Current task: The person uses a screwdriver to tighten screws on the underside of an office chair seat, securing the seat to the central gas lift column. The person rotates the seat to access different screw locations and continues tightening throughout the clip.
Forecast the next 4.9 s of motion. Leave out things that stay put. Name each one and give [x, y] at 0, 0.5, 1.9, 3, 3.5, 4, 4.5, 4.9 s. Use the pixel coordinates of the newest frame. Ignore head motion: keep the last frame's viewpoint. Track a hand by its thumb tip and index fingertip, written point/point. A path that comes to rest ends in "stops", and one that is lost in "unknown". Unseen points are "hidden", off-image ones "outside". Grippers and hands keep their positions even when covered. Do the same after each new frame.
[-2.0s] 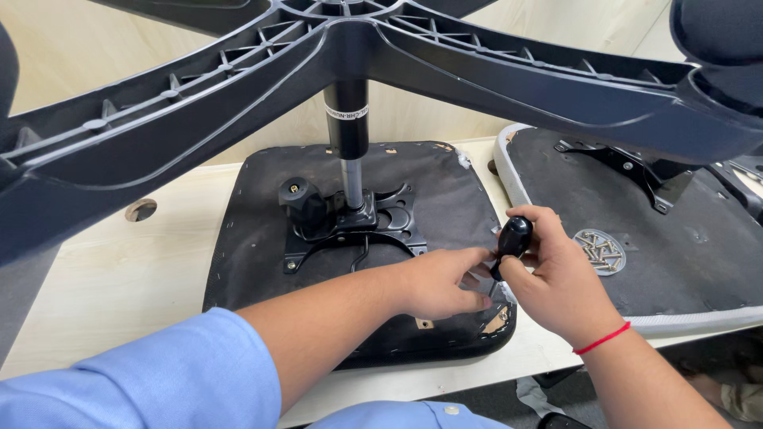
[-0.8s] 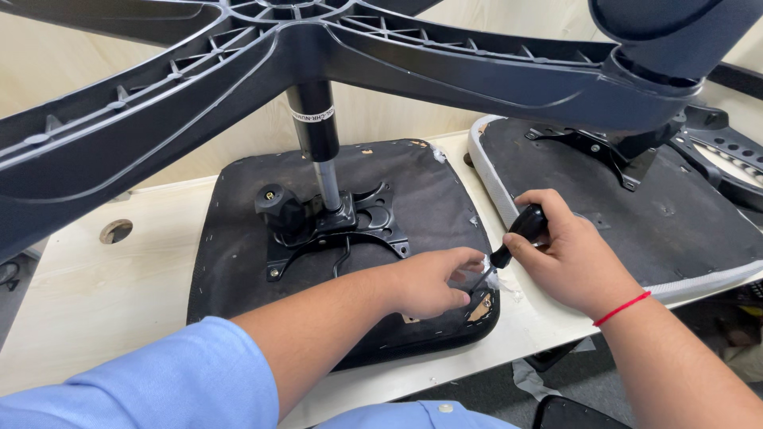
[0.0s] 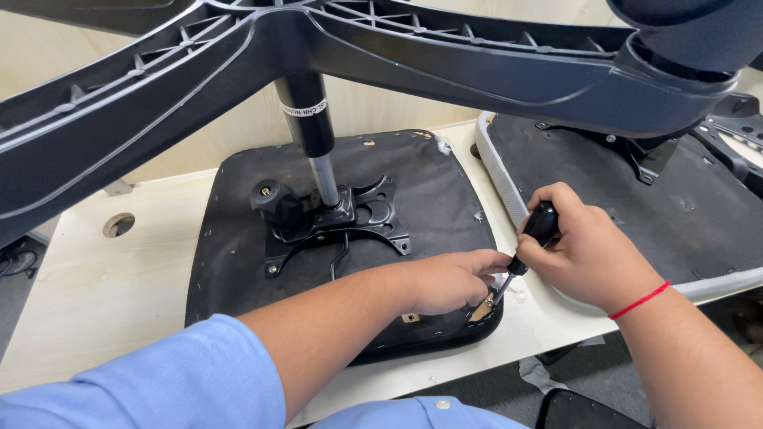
black-handled screwdriver: [525, 253] [527, 252] [528, 254] [509, 260] [524, 261] [525, 256] stops
left hand: [474, 300]/[512, 262] [473, 299]/[510, 263] [438, 80]/[478, 89] [486, 139]/[492, 105] [490, 305]/[490, 279] [509, 279]/[516, 260] [517, 289]/[527, 266] [520, 290]/[526, 272]
right hand: [514, 238]/[533, 218] [515, 243]/[532, 215] [521, 248]/[532, 217] [504, 233]/[517, 249] [507, 249]/[517, 221] [554, 257]/[536, 231] [540, 263]/[548, 248] [530, 261]/[543, 239]

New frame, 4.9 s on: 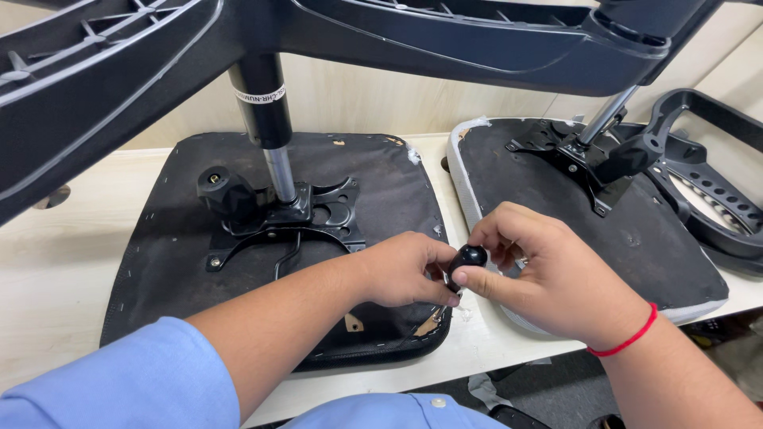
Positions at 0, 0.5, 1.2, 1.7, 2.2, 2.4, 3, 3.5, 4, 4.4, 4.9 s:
black-handled screwdriver: [461, 271] [462, 266] [462, 255] [464, 259] [456, 264] [455, 268] [468, 270] [465, 265] [467, 278] [466, 272] [463, 270]
left hand: [454, 306]/[464, 288] [454, 305]/[469, 281] [451, 289]/[462, 270] [456, 296]/[458, 275] [455, 295]/[458, 266] [451, 300]/[449, 276] [455, 294]/[462, 270] [467, 304]/[465, 276] [466, 314]/[465, 291] [463, 309]/[459, 282] [463, 302]/[468, 268]
right hand: [462, 279]/[478, 258] [468, 266]/[470, 236] [462, 242]/[477, 233] [459, 248]/[463, 226] [450, 252]/[462, 245] [448, 260]/[440, 244] [464, 250]/[482, 243] [443, 280]/[443, 247] [478, 299]/[445, 276] [462, 281]/[470, 270] [454, 258]/[462, 259]

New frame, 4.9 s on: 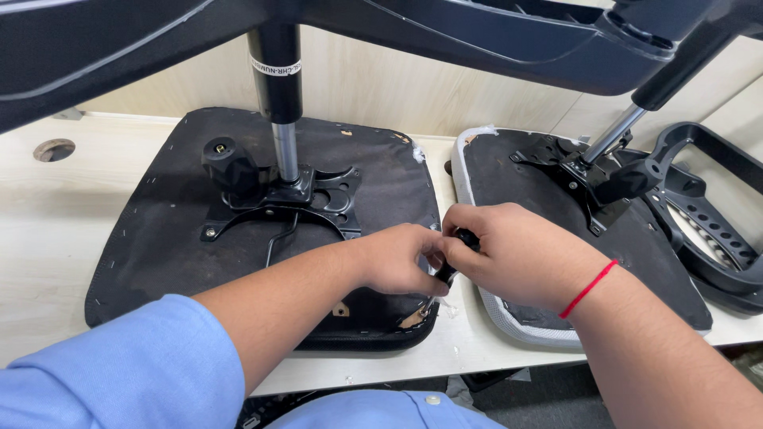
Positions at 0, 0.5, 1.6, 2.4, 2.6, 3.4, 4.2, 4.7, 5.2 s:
left hand: [447, 296]/[457, 265] [446, 289]/[463, 264] [448, 287]/[458, 260] [445, 291]/[440, 268] [442, 293]/[460, 269] [452, 292]/[456, 276] [460, 296]/[457, 268] [458, 293]/[465, 264] [460, 293]/[456, 272]
right hand: [443, 248]/[452, 252] [449, 244]/[463, 242] [449, 228]/[460, 238] [440, 230]/[455, 218] [452, 257]/[446, 236] [458, 265]/[448, 229] [462, 234]/[474, 247] [458, 239]/[479, 235] [460, 238]/[489, 244]

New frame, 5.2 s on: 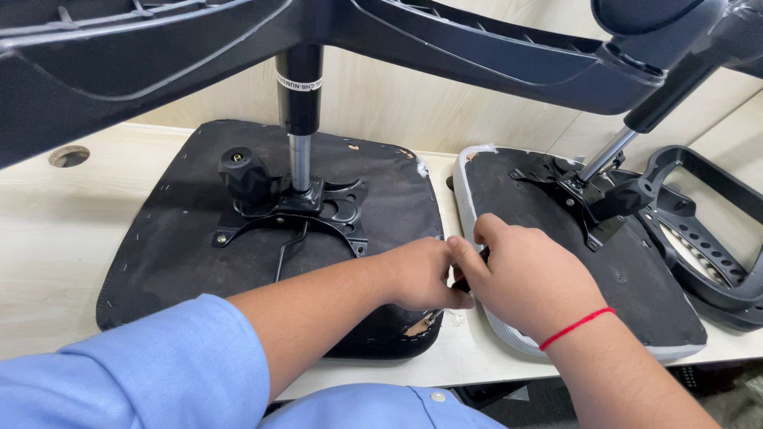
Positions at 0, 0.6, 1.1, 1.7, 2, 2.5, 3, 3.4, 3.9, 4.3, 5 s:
left hand: [464, 307]/[459, 285] [461, 298]/[471, 274] [460, 294]/[463, 273] [461, 301]/[469, 274] [466, 299]/[468, 278] [463, 299]/[460, 279] [446, 292]/[460, 276] [455, 297]/[461, 267] [455, 301]/[466, 270] [459, 305]/[468, 283] [460, 311]/[467, 285]
right hand: [465, 253]/[493, 259] [460, 243]/[472, 245] [459, 246]/[475, 241] [458, 266]/[462, 235] [468, 236]/[476, 238] [446, 250]/[473, 225] [458, 260]/[462, 240] [459, 261]/[462, 228] [451, 255]/[469, 240] [464, 248]/[479, 239] [460, 248]/[483, 256]

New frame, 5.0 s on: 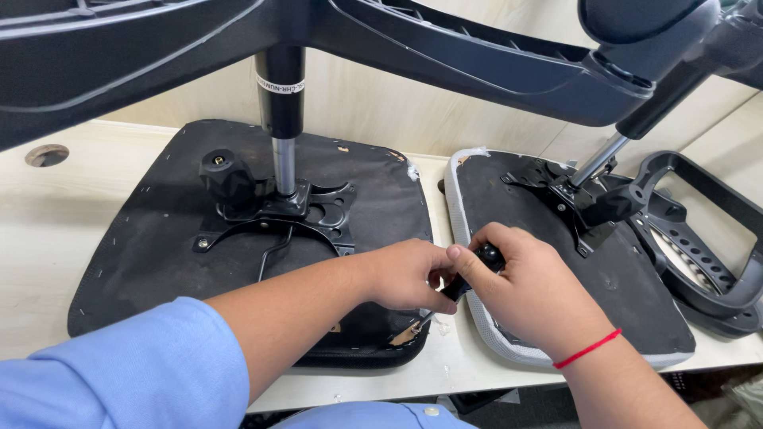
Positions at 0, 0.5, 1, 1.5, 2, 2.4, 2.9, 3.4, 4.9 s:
black-handled screwdriver: [461, 284] [467, 280] [466, 279] [455, 276] [434, 250] [375, 253] [356, 269] [355, 272] [346, 268]
small metal screw: hidden hidden hidden hidden hidden [411, 330] [410, 331] [412, 329] [446, 299]
left hand: [450, 314]/[457, 287] [455, 307]/[469, 282] [450, 299]/[468, 279] [444, 308]/[456, 289] [441, 281]/[440, 274] [387, 265]/[380, 261] [361, 282]/[352, 286] [363, 277]/[353, 287] [353, 277]/[348, 285]
right hand: [448, 251]/[471, 258] [456, 253]/[484, 246] [466, 254]/[476, 230] [438, 281]/[435, 229] [472, 237]/[455, 231] [409, 334]/[421, 327] [410, 330]/[415, 327] [420, 334]/[407, 326] [443, 302]/[439, 300]

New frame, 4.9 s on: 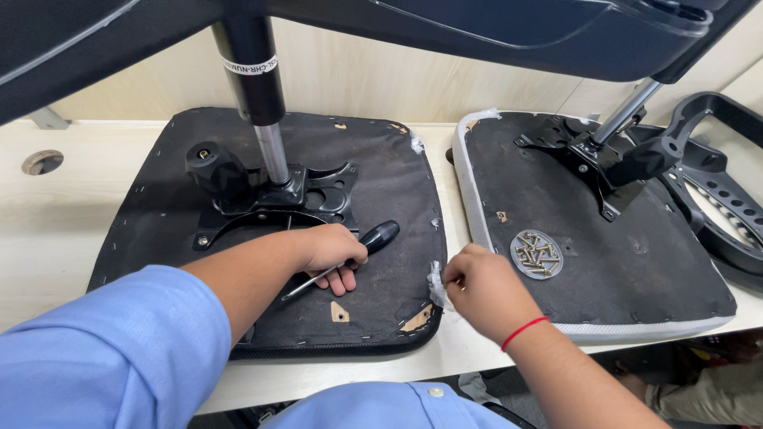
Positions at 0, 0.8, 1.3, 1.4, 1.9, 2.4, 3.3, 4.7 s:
black-handled screwdriver: [352, 253] [339, 234] [383, 263] [378, 255] [349, 281] [352, 297] [421, 256] [232, 227]
black office chair with five-leg base: [279, 217] [279, 217] [279, 217] [279, 217] [273, 215] [269, 216] [269, 228] [225, 248]
small metal screw: [455, 281] [517, 258] hidden hidden hidden hidden hidden hidden
left hand: [359, 261]/[354, 270] [335, 237]/[351, 248] [370, 260]/[388, 266] [336, 229]/[345, 223] [159, 264]/[106, 235] [157, 265]/[112, 217] [170, 340]/[140, 291] [220, 269]/[251, 265]
right hand: [452, 284]/[448, 282] [520, 266]/[514, 250] [426, 243]/[422, 220] [424, 235]/[421, 214] [390, 256]/[382, 267] [403, 277]/[389, 294] [475, 246]/[459, 254] [231, 197]/[260, 192]

